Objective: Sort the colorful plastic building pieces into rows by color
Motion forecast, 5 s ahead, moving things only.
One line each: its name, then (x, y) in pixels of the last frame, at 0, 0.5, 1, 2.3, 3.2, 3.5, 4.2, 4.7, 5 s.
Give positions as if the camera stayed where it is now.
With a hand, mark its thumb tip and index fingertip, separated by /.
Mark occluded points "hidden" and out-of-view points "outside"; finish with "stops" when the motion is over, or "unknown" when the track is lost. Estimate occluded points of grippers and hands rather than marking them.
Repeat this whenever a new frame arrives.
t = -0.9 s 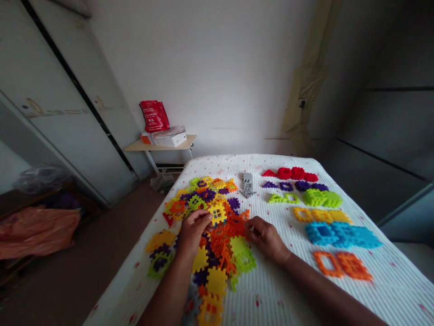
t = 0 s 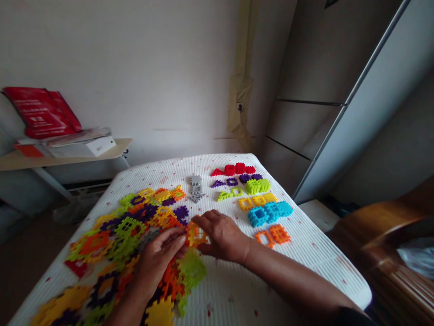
solid yellow square piece: hidden hidden hidden hidden (104, 280) (115, 273) (122, 251) (182, 232) (196, 234)
left hand: (184, 236)/(183, 232) (171, 236)/(171, 233) (169, 236)/(169, 233) (81, 245)/(90, 239) (93, 289)/(96, 276) (115, 284)/(112, 266) (128, 261)/(114, 246) (179, 229)/(174, 225) (193, 230)/(186, 225)
right hand: (201, 244)/(195, 219) (257, 197)/(262, 189) (256, 202)/(261, 193) (231, 196)/(232, 191) (213, 246)/(210, 250) (212, 246)/(211, 252) (204, 243)/(199, 240) (184, 250)/(180, 225) (200, 246)/(191, 224)

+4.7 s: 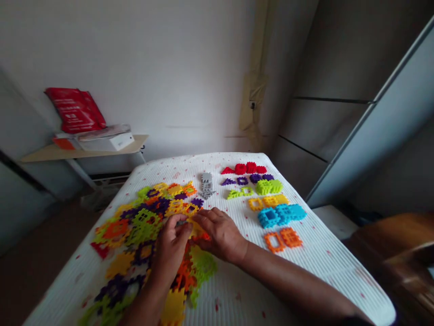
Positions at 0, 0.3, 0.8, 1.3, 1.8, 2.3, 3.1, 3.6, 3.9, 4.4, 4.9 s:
solid yellow square piece: (195, 226) (208, 229) (288, 190) (283, 194) (282, 196) (283, 198) hidden hidden hidden hidden hidden
solid yellow square piece: (148, 287) (148, 287) (148, 287) (148, 287) (148, 287) (148, 287) (148, 287) (157, 280) (181, 266) (221, 241) (281, 190)
left hand: (192, 223)/(187, 219) (205, 225)/(198, 220) (192, 226)/(185, 216) (193, 227)/(188, 221) (192, 227)/(189, 224) (188, 226)/(187, 224) (156, 244)/(160, 243) (151, 279)/(146, 282) unknown
right hand: (196, 243)/(193, 220) (211, 241)/(203, 220) (294, 197)/(281, 184) (288, 204)/(277, 191) (290, 204)/(276, 192) (294, 195)/(285, 188) (227, 239)/(229, 246) (226, 238)/(227, 246) (222, 243)/(220, 238) (224, 251)/(214, 231) (282, 200)/(273, 184)

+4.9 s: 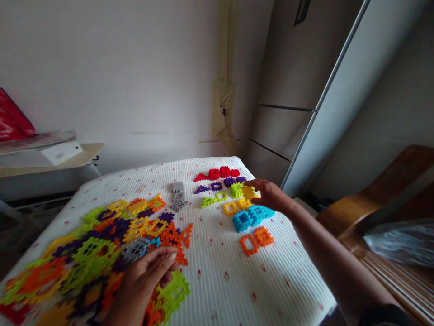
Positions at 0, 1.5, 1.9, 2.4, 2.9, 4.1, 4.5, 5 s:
solid lime green square piece: (168, 279) (168, 279) (168, 279) (169, 280) (165, 244) stops
left hand: (176, 252)/(176, 257) (170, 253)/(170, 253) (124, 260)/(133, 256) (158, 284)/(159, 283) (158, 249)/(157, 249) (165, 250)/(153, 231) (167, 251)/(154, 233) (149, 251)/(146, 234)
right hand: (252, 202)/(243, 188) (262, 201)/(253, 193) (236, 211)/(232, 208) (202, 264)/(204, 271) (202, 260)/(202, 267) (174, 265)/(173, 238) (172, 261)/(168, 240) (181, 252)/(170, 222)

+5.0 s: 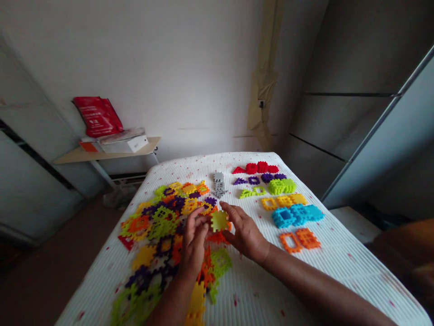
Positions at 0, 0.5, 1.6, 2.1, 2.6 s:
solid lime green square piece: (219, 221) (222, 223) (230, 214) (231, 219) (231, 219)
left hand: (206, 223)/(202, 210) (199, 219)/(195, 209) (196, 219)/(194, 211) unknown
right hand: (229, 230)/(222, 203) (228, 234)/(220, 214) (231, 224)/(235, 203) (247, 252)/(245, 258) (249, 255)/(244, 263)

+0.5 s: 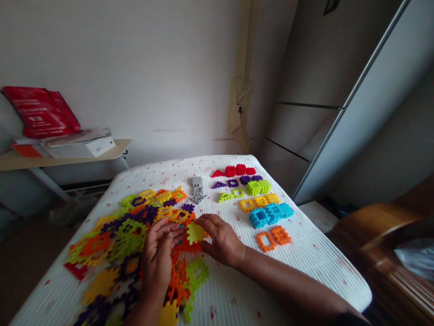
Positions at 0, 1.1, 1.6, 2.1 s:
solid lime green square piece: (196, 233) (206, 221) (207, 226) (207, 226)
right hand: (203, 243)/(194, 223) (207, 232)/(211, 209) (223, 260)/(221, 266) (225, 262)/(220, 271)

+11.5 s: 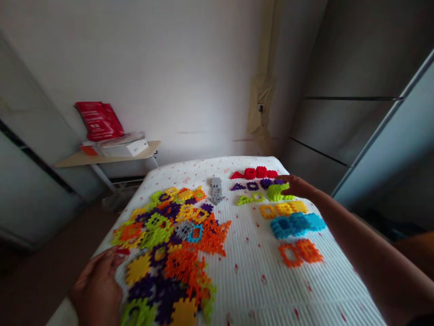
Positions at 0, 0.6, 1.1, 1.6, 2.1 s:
left hand: (116, 251)/(113, 251) (199, 209)/(200, 210) (202, 208)/(200, 207) (202, 200)/(203, 201) (204, 210)/(207, 209)
right hand: (282, 191)/(273, 179) (240, 259)/(235, 253) (233, 264)/(234, 254) (233, 262)/(234, 252) (236, 219)/(233, 213)

